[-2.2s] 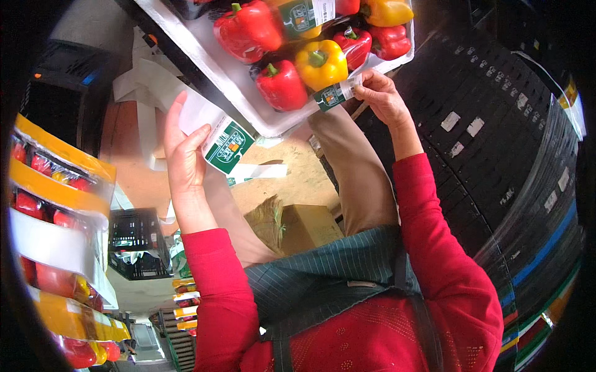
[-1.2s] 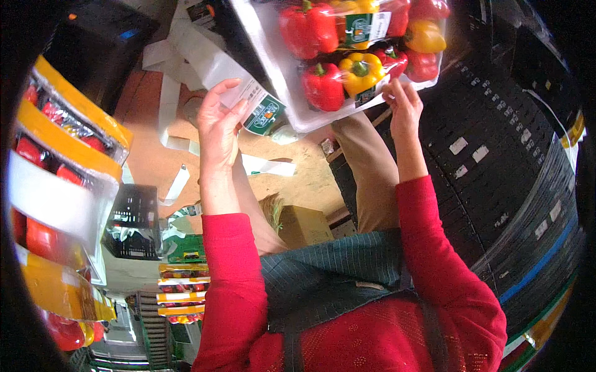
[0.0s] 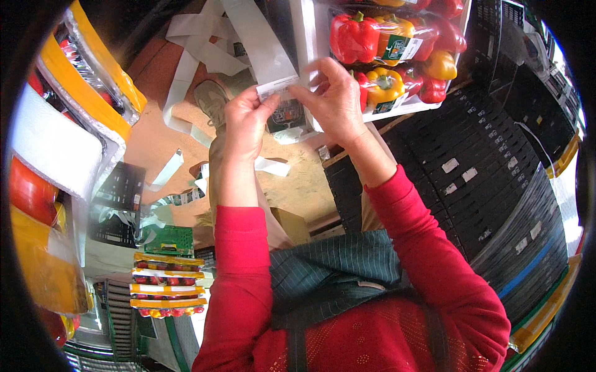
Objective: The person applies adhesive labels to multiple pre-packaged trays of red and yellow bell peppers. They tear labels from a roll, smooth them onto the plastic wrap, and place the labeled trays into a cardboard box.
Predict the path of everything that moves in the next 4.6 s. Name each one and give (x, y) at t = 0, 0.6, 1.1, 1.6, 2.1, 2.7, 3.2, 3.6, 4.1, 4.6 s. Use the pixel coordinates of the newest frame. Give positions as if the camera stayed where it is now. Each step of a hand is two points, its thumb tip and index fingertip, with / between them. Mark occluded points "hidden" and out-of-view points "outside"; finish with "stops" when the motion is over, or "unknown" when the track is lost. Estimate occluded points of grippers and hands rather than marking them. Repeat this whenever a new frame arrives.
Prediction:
long white label backing strip: (268, 63) (235, 87) (229, 78) (231, 73) (236, 72) (289, 125) (220, 42) (221, 30) (220, 61) (188, 122)
green and white adhesive label: (284, 107) (318, 143) (464, 83) (450, 72) stops
left hand: (278, 95)/(280, 86) (250, 90)/(225, 81) (244, 81)/(220, 72) (247, 77)/(223, 67) (259, 81)/(234, 69) (301, 166)/(291, 157) (220, 51)/(214, 46) (211, 30)/(223, 11) (235, 78)/(229, 79) (203, 165)/(204, 162)
right hand: (296, 87)/(302, 79) (340, 157)/(342, 151) (454, 97)/(456, 99) (445, 82)/(447, 89) (444, 74)/(440, 86) (337, 122)/(338, 105) (290, 150)/(288, 137) (292, 146)/(290, 131) (288, 144)/(287, 132) (222, 126)/(204, 115)

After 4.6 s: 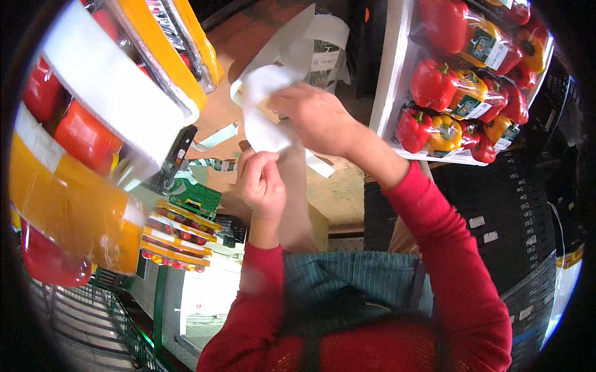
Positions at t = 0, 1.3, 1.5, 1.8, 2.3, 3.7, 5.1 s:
long white label backing strip: (265, 112) (295, 62) (307, 58) (310, 53) (288, 65) (274, 53) (218, 239)
green and white adhesive label: hidden (301, 92) (304, 87) (309, 79) (331, 95) (534, 57) (542, 60)
left hand: (267, 155)/(270, 154) (305, 94)/(297, 79) (308, 90)/(302, 78) (311, 88)/(313, 79) (284, 75)/(295, 63) (295, 60)/(269, 43) (234, 279)/(226, 274)
right hand: (295, 125)/(280, 110) (313, 99)/(315, 98) (318, 91)/(320, 92) (320, 82)/(323, 83) (335, 113)/(339, 106) (541, 69)/(533, 69) (425, 200)/(429, 190)

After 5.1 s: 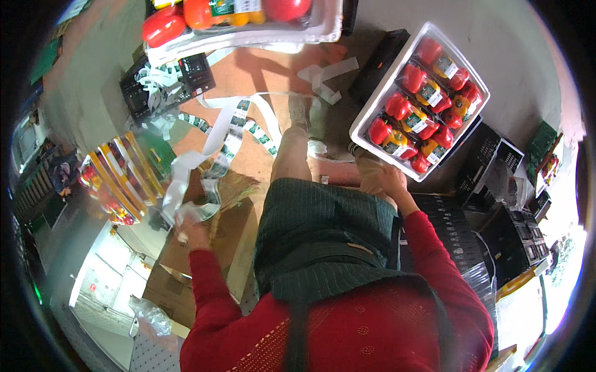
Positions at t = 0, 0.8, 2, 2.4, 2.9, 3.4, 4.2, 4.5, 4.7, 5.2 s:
long white label backing strip: (184, 177) (308, 134) (345, 66) (327, 80) (326, 75) stops
left hand: (188, 213)/(181, 206) (293, 195)/(295, 167) (262, 237)/(259, 231) (246, 234)/(244, 226) (258, 241)/(255, 229) (246, 226)/(244, 216) (156, 187)/(158, 180) (161, 177)/(163, 173) (147, 160)/(149, 158) (86, 74)/(90, 72)
right hand: (378, 174)/(381, 171) (323, 198)/(315, 181) (401, 63)/(399, 61) (349, 131)/(351, 128) (403, 165)/(402, 167) (364, 130)/(366, 127) (150, 61)/(159, 60) (121, 33)/(127, 32) outside unknown

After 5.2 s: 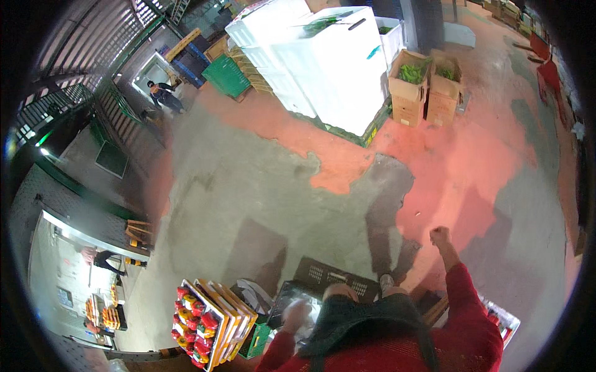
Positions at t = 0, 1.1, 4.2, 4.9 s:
long thin knife: hidden hidden (252, 187) (242, 220)
left hand: (310, 308)/(310, 304) (311, 229)/(312, 234) (313, 257)/(317, 260) (306, 292)/(312, 294)
right hand: (430, 232)/(430, 234) (305, 41)/(305, 37) (251, 194)/(252, 194) (243, 220)/(245, 220)

